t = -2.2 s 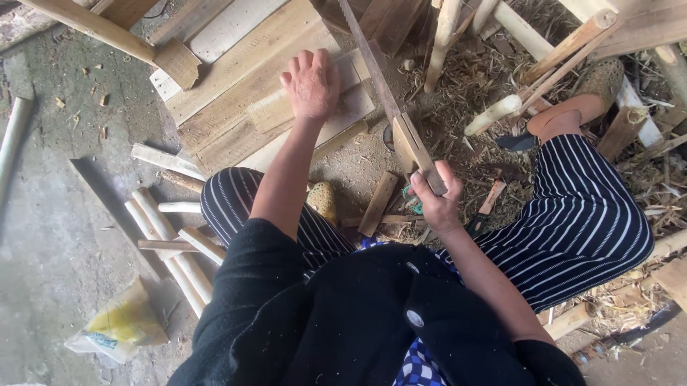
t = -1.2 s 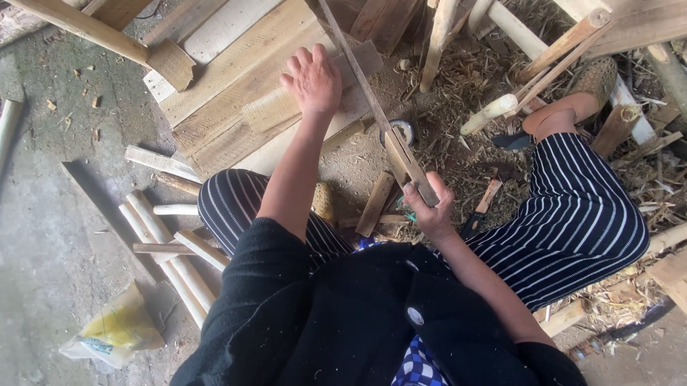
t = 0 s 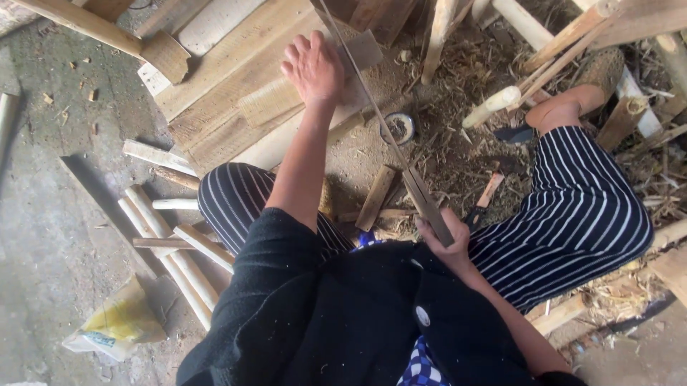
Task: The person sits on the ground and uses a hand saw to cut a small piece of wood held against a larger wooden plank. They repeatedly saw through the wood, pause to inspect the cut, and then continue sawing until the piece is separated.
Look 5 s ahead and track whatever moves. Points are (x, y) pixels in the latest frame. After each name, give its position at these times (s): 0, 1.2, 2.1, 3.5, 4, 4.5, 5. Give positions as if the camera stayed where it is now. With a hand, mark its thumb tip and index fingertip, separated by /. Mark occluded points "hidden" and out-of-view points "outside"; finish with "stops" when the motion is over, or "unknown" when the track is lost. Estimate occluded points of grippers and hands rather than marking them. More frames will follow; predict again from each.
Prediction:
hand saw with wooden handle: (386, 131) (382, 130) (352, 79) (448, 181) (462, 195) stops
flat pale wooden slat: (296, 88) (298, 94) (298, 93) (367, 114) (387, 167) (392, 185) (406, 181)
small wooden offcut: hidden hidden hidden hidden hidden (468, 136) (523, 118)
left hand: (327, 49)/(321, 55) (328, 56)/(325, 54) (324, 53)/(324, 51) (421, 124)/(426, 94) (433, 147)/(450, 133) (442, 137)/(464, 131) (437, 136)/(477, 133)
right hand: (419, 226)/(432, 235) (411, 206)/(416, 210) (388, 152)/(393, 145) (439, 247)/(450, 247) (456, 140)/(480, 106) (460, 138)/(482, 130) (527, 111)/(539, 108)

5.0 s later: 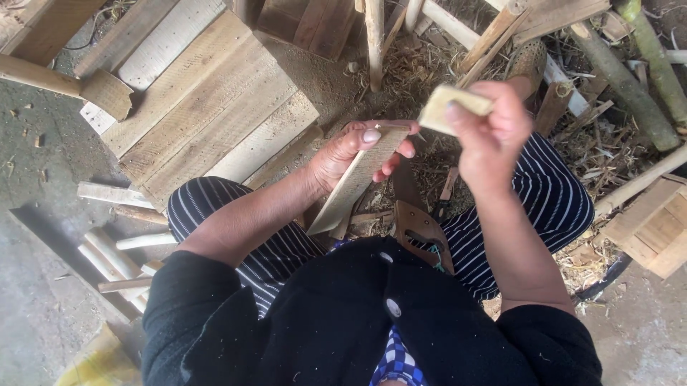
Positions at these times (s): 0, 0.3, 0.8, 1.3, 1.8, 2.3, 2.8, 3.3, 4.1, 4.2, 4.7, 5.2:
hand saw with wooden handle: (407, 187) (407, 187) (407, 187) (407, 187) (407, 187) (404, 182) (442, 169) outside (580, 139) stops
flat pale wooden slat: (356, 180) (363, 179) (327, 99) (352, 106) (338, 71) (225, 65) (228, 69) (224, 70) (290, 84) (310, 86) (364, 81) (388, 87)
small wooden offcut: (453, 108) (558, 87) hidden hidden hidden hidden hidden hidden hidden hidden hidden hidden
left hand: (376, 134)/(416, 127) (371, 117)/(419, 108) (266, 27)/(320, 28) unknown
right hand: (455, 102)/(464, 98) (544, 83)/(581, 61) (378, 186)/(370, 163) (385, 163)/(384, 148) (427, 108)/(418, 93) (410, 252)/(400, 230) (481, 254)/(479, 222) (677, 303)/outside (528, 124)/(536, 107) (487, 110)/(487, 87) (429, 94)/(431, 77) (443, 110)/(439, 111)

